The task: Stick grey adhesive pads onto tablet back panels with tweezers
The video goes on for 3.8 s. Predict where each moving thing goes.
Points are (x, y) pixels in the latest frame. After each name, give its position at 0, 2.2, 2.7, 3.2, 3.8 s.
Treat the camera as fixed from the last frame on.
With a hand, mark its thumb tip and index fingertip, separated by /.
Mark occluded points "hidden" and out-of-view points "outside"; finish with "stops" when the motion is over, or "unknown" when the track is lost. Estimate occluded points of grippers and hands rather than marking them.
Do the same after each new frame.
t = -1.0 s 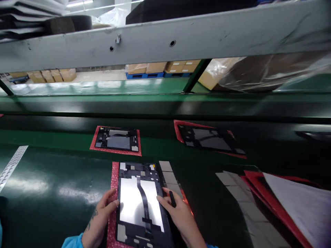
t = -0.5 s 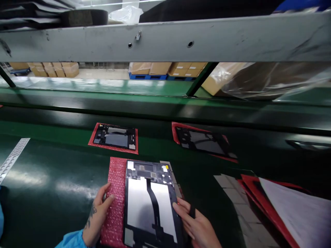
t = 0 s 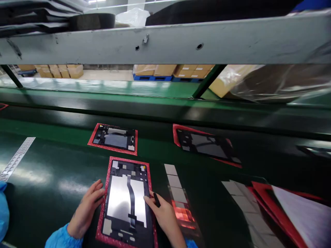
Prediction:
tablet panel on red bubble wrap: (127, 201) (87, 156) (96, 126) stops
tablet panel on red bubble wrap: (115, 138) (134, 134) (145, 157) (147, 205) (150, 203)
black tweezers: (157, 200) (166, 142) (178, 177) outside (219, 210)
left hand: (103, 189)/(102, 180) (81, 146)/(82, 146) (100, 129)/(101, 131) (137, 206)/(136, 199) (171, 216)/(175, 205)
right hand: (146, 196)/(144, 192) (150, 131)/(153, 132) (160, 172)/(166, 175) (223, 244)/outside (215, 206)/(207, 203)

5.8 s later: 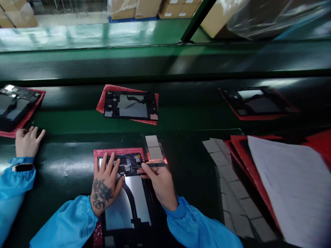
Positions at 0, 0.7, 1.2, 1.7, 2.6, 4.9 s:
tablet panel on red bubble wrap: (125, 200) (125, 200) (125, 200) (125, 200) (125, 200) (130, 115)
black tweezers: (153, 165) (189, 169) (182, 173) (197, 171) (138, 162) (148, 93)
small grey adhesive pad: hidden hidden (156, 172) (167, 165) (117, 165) hidden
left hand: (121, 176)/(123, 162) (130, 178)/(131, 166) (163, 199)/(162, 178) (160, 199)/(161, 179) (110, 172)/(113, 162) (93, 151)/(98, 145)
right hand: (141, 164)/(145, 165) (181, 167)/(183, 164) (178, 173)/(177, 172) (193, 166)/(192, 166) (131, 160)/(136, 160) (143, 98)/(144, 100)

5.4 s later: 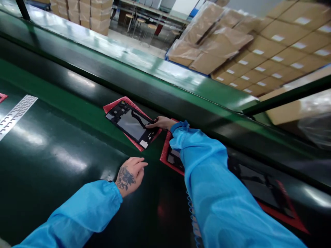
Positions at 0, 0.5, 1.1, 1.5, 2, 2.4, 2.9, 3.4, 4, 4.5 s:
tablet panel on red bubble wrap: (131, 123) (143, 124) (149, 216) (151, 224) (153, 221) (155, 230) (174, 237) stops
black tweezers: (154, 121) (180, 105) outside outside outside outside outside outside outside (207, 227)
small grey adhesive pad: hidden hidden hidden hidden hidden hidden hidden (208, 224) (226, 234) (169, 204)
left hand: (143, 168)/(151, 166) (139, 165)/(141, 166) (144, 218)/(139, 201) (147, 224)/(141, 208) (144, 234)/(141, 215) (146, 245)/(142, 228) outside outside/(212, 234) outside (164, 211)/(168, 194)
right hand: (145, 128)/(152, 125) (162, 117)/(173, 116) outside/(180, 235) outside unknown

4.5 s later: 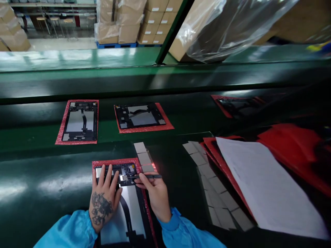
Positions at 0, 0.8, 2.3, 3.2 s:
black tweezers: (147, 177) (146, 179) (184, 172) (133, 174)
small grey adhesive pad: hidden hidden (157, 168) (112, 175)
left hand: (120, 187)/(119, 171) (121, 190)/(126, 180) (159, 203)/(159, 181) (108, 183)/(110, 171)
right hand: (140, 174)/(143, 175) (138, 176)/(141, 178) (175, 167)/(178, 169) (126, 171)/(130, 173)

